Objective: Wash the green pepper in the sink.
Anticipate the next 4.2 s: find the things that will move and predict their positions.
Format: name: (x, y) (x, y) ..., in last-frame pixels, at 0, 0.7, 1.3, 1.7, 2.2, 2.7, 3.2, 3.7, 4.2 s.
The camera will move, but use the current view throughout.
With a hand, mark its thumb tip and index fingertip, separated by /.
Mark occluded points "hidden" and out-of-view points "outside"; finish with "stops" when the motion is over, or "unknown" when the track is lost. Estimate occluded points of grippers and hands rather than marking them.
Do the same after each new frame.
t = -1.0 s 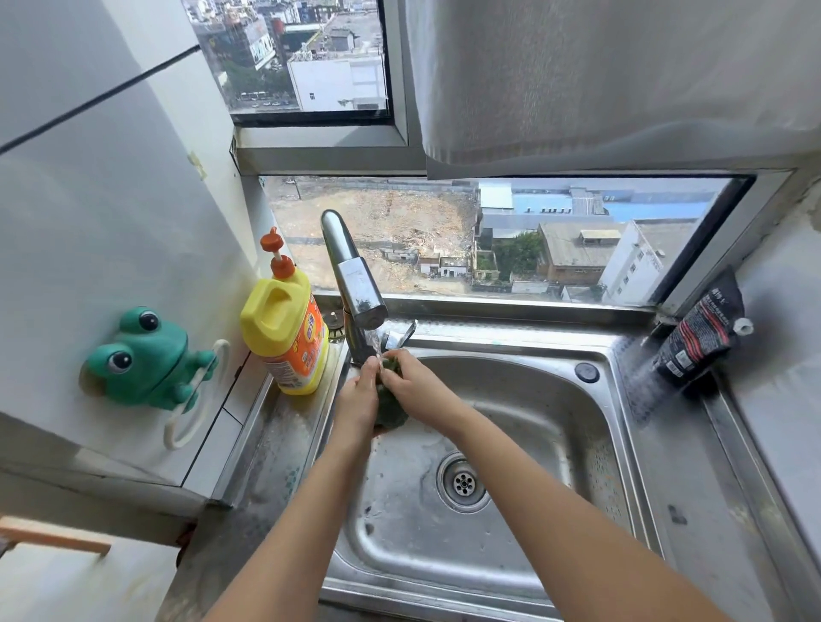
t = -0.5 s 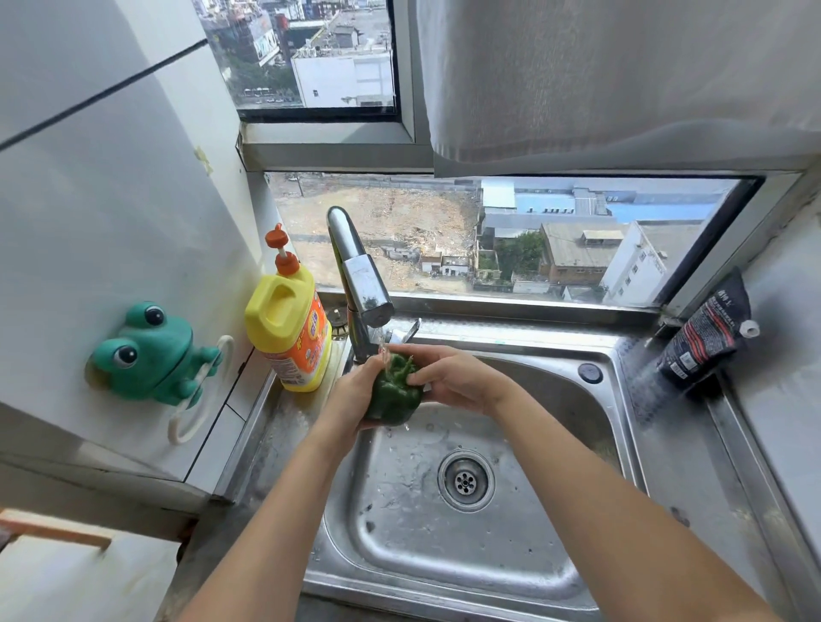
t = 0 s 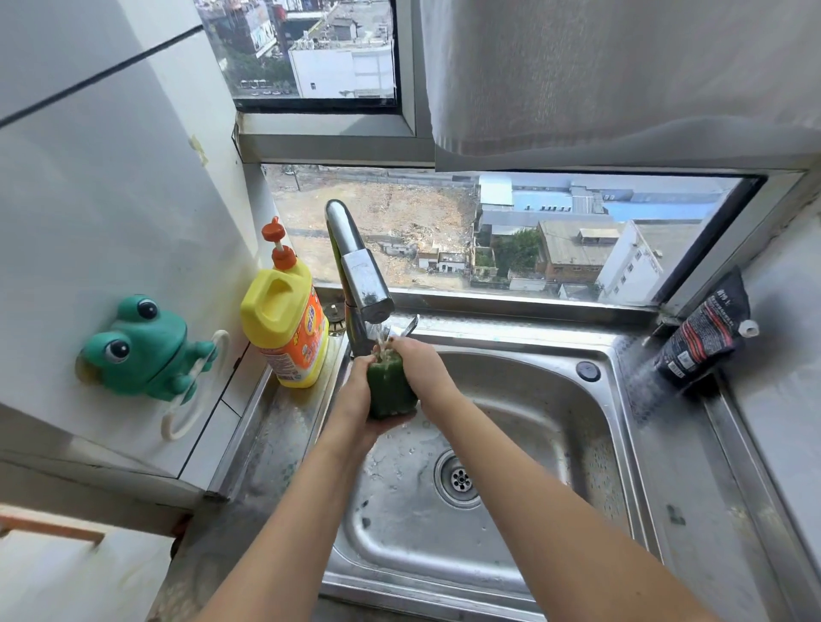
green bell pepper: (390, 385) (370, 375) (375, 370) (377, 371) (402, 357) (376, 367) (406, 366) (379, 370) (404, 373)
left hand: (379, 359)/(397, 366) (361, 336)/(388, 330) (383, 350)/(407, 350) (382, 348)/(407, 349) (371, 333)/(394, 331) (382, 345)/(400, 344) (386, 339)/(387, 337) (381, 342)/(398, 342) (395, 340)/(403, 330)
right hand: (390, 345)/(375, 356) (371, 350)/(361, 337) (371, 374)/(362, 337) (381, 363)/(375, 336) (406, 322)/(392, 336) (382, 356)/(380, 332) (408, 323)/(394, 345) (378, 349)/(377, 330) (399, 342)/(386, 355)

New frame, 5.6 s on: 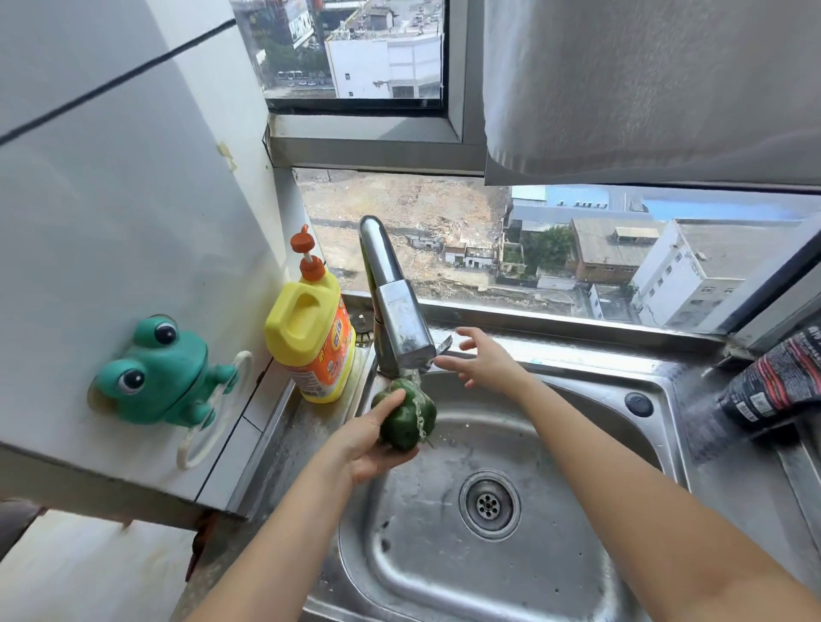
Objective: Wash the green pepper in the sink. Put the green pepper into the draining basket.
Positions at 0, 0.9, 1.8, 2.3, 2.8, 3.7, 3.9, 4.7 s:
green bell pepper: (405, 414) (389, 449) (429, 416) (474, 445) (557, 479) (614, 556) outside hidden
left hand: (409, 397)/(413, 413) (401, 486)/(396, 413) (454, 439)/(402, 374) (495, 501)/(480, 412) (549, 532)/(534, 435) (530, 548)/(543, 517) (587, 593)/(591, 568) outside
right hand: (434, 356)/(454, 332) (423, 341)/(429, 329) (537, 418)/(531, 416) (532, 441)/(535, 414) (541, 508)/(545, 443) (592, 602)/(626, 514) outside/(695, 591) unknown

